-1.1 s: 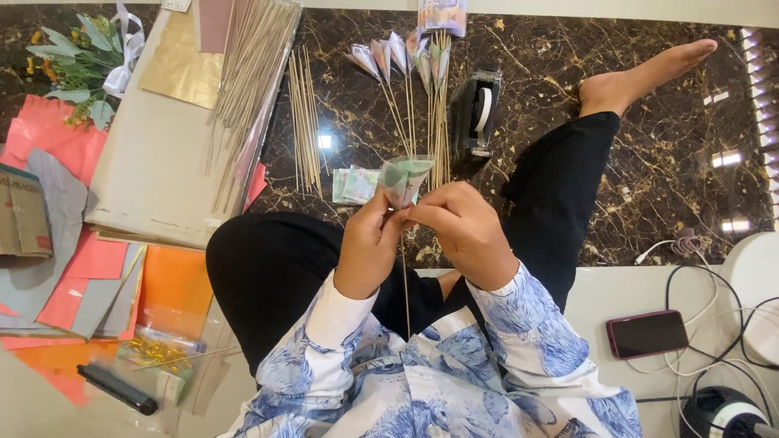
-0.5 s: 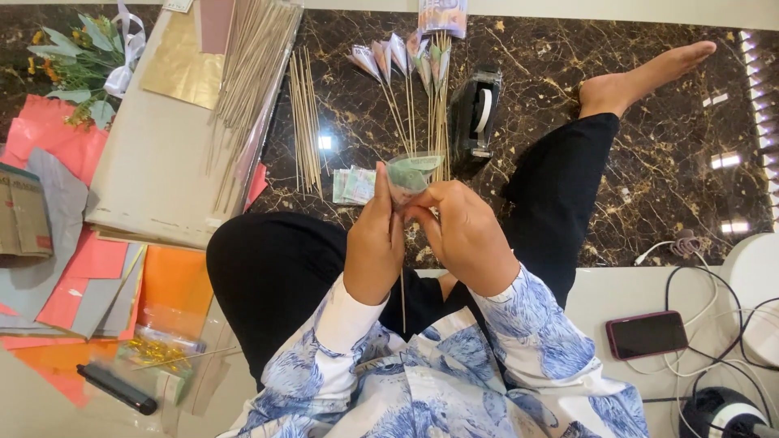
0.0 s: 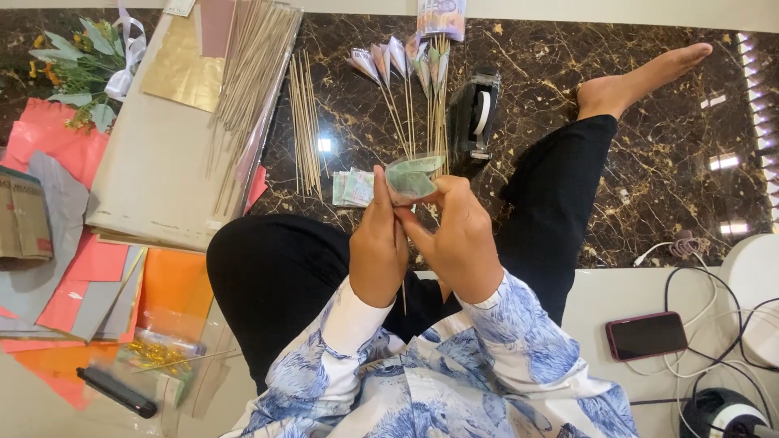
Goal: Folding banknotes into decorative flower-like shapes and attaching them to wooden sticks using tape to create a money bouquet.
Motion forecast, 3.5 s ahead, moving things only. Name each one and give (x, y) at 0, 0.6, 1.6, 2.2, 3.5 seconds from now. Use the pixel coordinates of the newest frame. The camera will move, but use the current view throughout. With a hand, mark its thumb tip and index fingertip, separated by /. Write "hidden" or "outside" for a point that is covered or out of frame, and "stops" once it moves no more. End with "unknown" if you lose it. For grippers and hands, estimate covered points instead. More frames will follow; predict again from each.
green banknote flower on a wooden stick: (410, 183) (405, 181) (397, 185) (395, 192) (404, 176)
left hand: (393, 211)/(380, 163) (398, 210)/(380, 164) (402, 212)/(415, 200) (407, 221)/(418, 210) (412, 213)/(401, 192)
right hand: (395, 207)/(427, 191) (403, 212)/(429, 175) (415, 209)/(422, 178) (417, 206)/(418, 180) (427, 268)/(419, 260)

